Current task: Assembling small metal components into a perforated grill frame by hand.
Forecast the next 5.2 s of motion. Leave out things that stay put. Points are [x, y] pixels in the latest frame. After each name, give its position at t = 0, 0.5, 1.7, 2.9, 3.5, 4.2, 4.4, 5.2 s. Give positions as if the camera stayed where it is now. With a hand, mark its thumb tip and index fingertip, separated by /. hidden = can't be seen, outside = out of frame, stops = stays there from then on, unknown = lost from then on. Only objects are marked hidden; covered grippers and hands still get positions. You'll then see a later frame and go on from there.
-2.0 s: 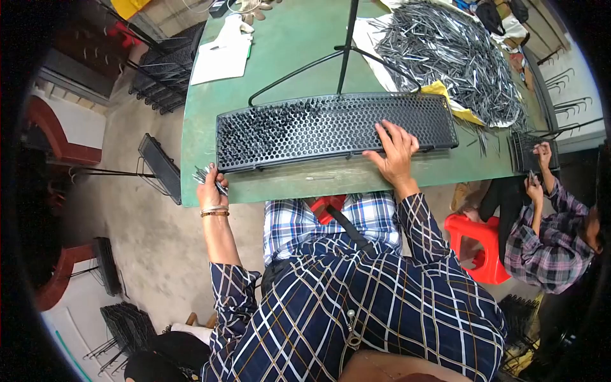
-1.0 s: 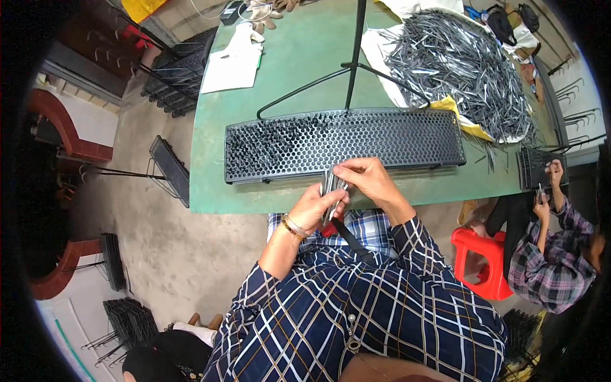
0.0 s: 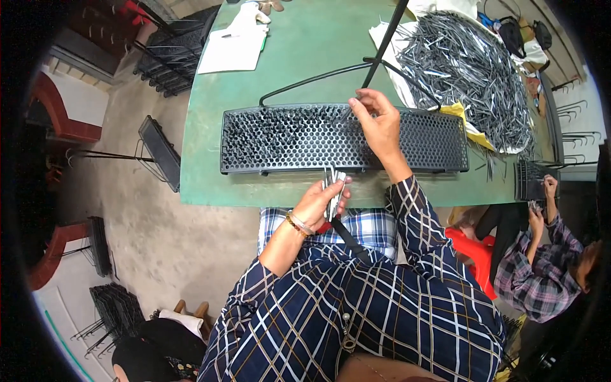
bundle of thin metal strips: [334, 191] [328, 189] [327, 186] [320, 189] [319, 187] [330, 190] stops
thin metal strip: [347, 111] [344, 128] hidden hidden hidden hidden hidden hidden
thin metal strip: hidden hidden hidden hidden hidden [344, 143] [351, 108] hidden
left hand: [341, 183]/[351, 181] [331, 177]/[342, 175] [337, 178]/[343, 178] [323, 171]/[335, 173] [317, 168]/[330, 173] [331, 171]/[344, 175] [328, 173]/[341, 177] [334, 178]/[342, 177]
right hand: [353, 103]/[357, 95] [349, 119]/[350, 110] [338, 104]/[340, 98] [350, 137]/[349, 126] [337, 112]/[334, 103] [351, 125]/[347, 120] [367, 95]/[367, 88] [346, 108]/[348, 102]

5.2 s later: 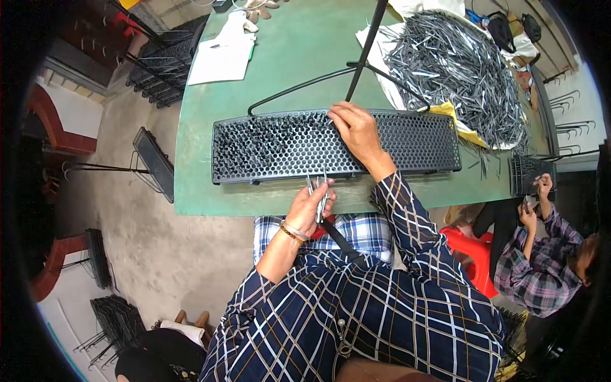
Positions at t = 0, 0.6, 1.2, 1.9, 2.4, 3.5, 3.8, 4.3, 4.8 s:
right hand: [334, 114]/[335, 108] [335, 111]/[339, 108] [333, 124]/[336, 119] [340, 104]/[339, 102] [331, 113]/[331, 109] [354, 104]/[354, 104] [350, 103]/[351, 101] [339, 118]/[340, 114] [341, 121]/[341, 117]

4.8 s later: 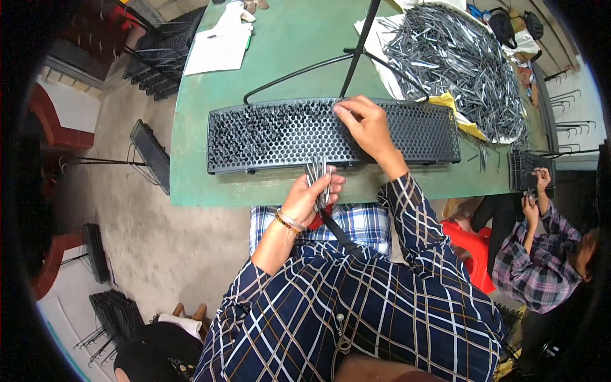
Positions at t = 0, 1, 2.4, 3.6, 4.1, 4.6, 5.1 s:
bundle of thin metal strips: [320, 180] [313, 178] [313, 177] [309, 182] stops
thin metal strip: hidden hidden hidden hidden [307, 146] [305, 115] [304, 115]
left hand: [328, 175]/[335, 170] [317, 168]/[323, 165] [322, 170]/[333, 165] [317, 173]/[325, 167] [313, 168]/[323, 164] [317, 175]/[326, 170] [316, 175]/[326, 168]
right hand: [339, 110]/[340, 106] [331, 146]/[327, 145] [314, 147]/[313, 151] [293, 124]/[296, 118] [305, 132]/[309, 133] [310, 110]/[310, 106] [308, 111]/[308, 106]

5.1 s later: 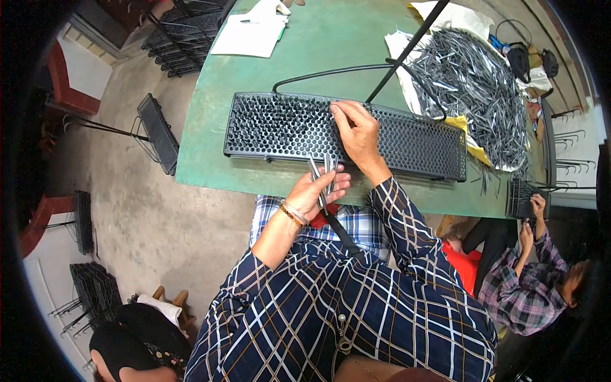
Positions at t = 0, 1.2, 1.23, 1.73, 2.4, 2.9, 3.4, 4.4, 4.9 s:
thin metal strip: hidden hidden hidden [332, 161] [339, 116] [334, 117] [331, 118] hidden hidden
thin metal strip: hidden hidden hidden hidden hidden hidden hidden [325, 156] [326, 119]
left hand: [332, 173]/[341, 168] [323, 162]/[335, 160] [326, 164]/[337, 163] [336, 169]/[342, 167] [330, 167]/[338, 164] [327, 166]/[336, 166] [327, 167]/[336, 166] [330, 164]/[342, 164] [324, 163]/[336, 162]
right hand: [337, 109]/[336, 105] [341, 134]/[339, 144] [341, 135]/[339, 144] [337, 150]/[337, 149] [346, 108]/[344, 105] [339, 115]/[339, 110] [337, 117]/[337, 111] [328, 147]/[327, 148] [330, 109]/[327, 105]

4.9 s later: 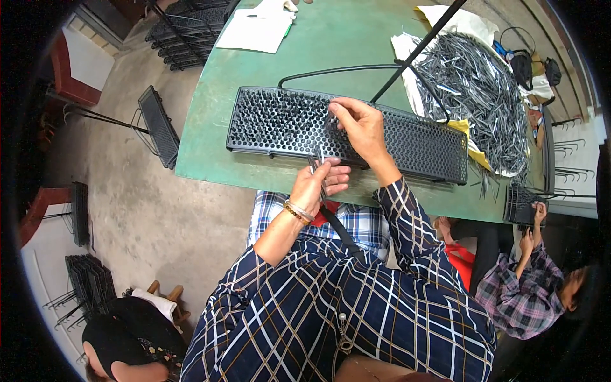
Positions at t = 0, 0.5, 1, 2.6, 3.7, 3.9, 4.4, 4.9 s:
thin metal strip: [330, 117] [321, 108] [319, 111] hidden hidden hidden hidden hidden
right hand: [334, 107]/[332, 103] [326, 107]/[326, 99] [326, 111]/[324, 103] [326, 111]/[323, 104] [323, 118]/[320, 112] [317, 124]/[316, 117] [333, 120]/[332, 116] [337, 127]/[334, 127]

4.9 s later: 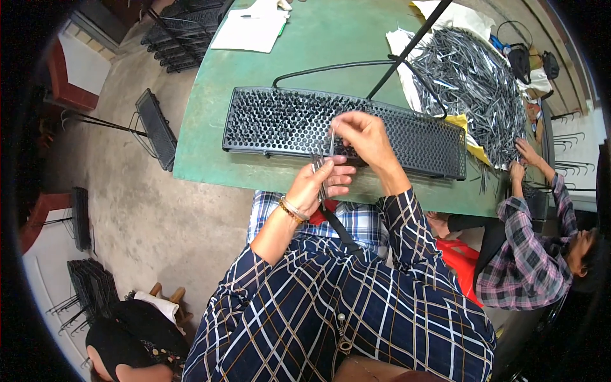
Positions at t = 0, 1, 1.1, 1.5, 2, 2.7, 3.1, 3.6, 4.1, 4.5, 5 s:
bundle of thin metal strips: [320, 175] [317, 176] [318, 176] [316, 177] [321, 187] [314, 224] [317, 212] [302, 205] [317, 190] stops
thin metal strip: [332, 142] [328, 116] [326, 117] hidden hidden hidden hidden hidden hidden hidden hidden
thin metal strip: hidden hidden hidden [330, 148] [335, 115] hidden hidden hidden hidden hidden hidden
thin metal strip: hidden hidden hidden hidden hidden hidden [328, 200] [334, 153] [324, 113] [317, 117] hidden
left hand: [330, 161]/[344, 161] [329, 163]/[340, 163] [329, 162]/[340, 163] [329, 161]/[339, 161] [328, 172]/[339, 171] [326, 220]/[334, 224] [331, 209]/[339, 210] [316, 198]/[325, 197] [322, 190]/[332, 182] stops
right hand: [336, 124]/[333, 125] [331, 115]/[335, 111] [331, 118]/[332, 112] [331, 134]/[329, 132] [342, 110]/[343, 105] [334, 178]/[331, 175] [331, 200]/[329, 203] [340, 148]/[340, 142] [329, 113]/[331, 105] [321, 119]/[323, 109] [316, 125]/[315, 117]

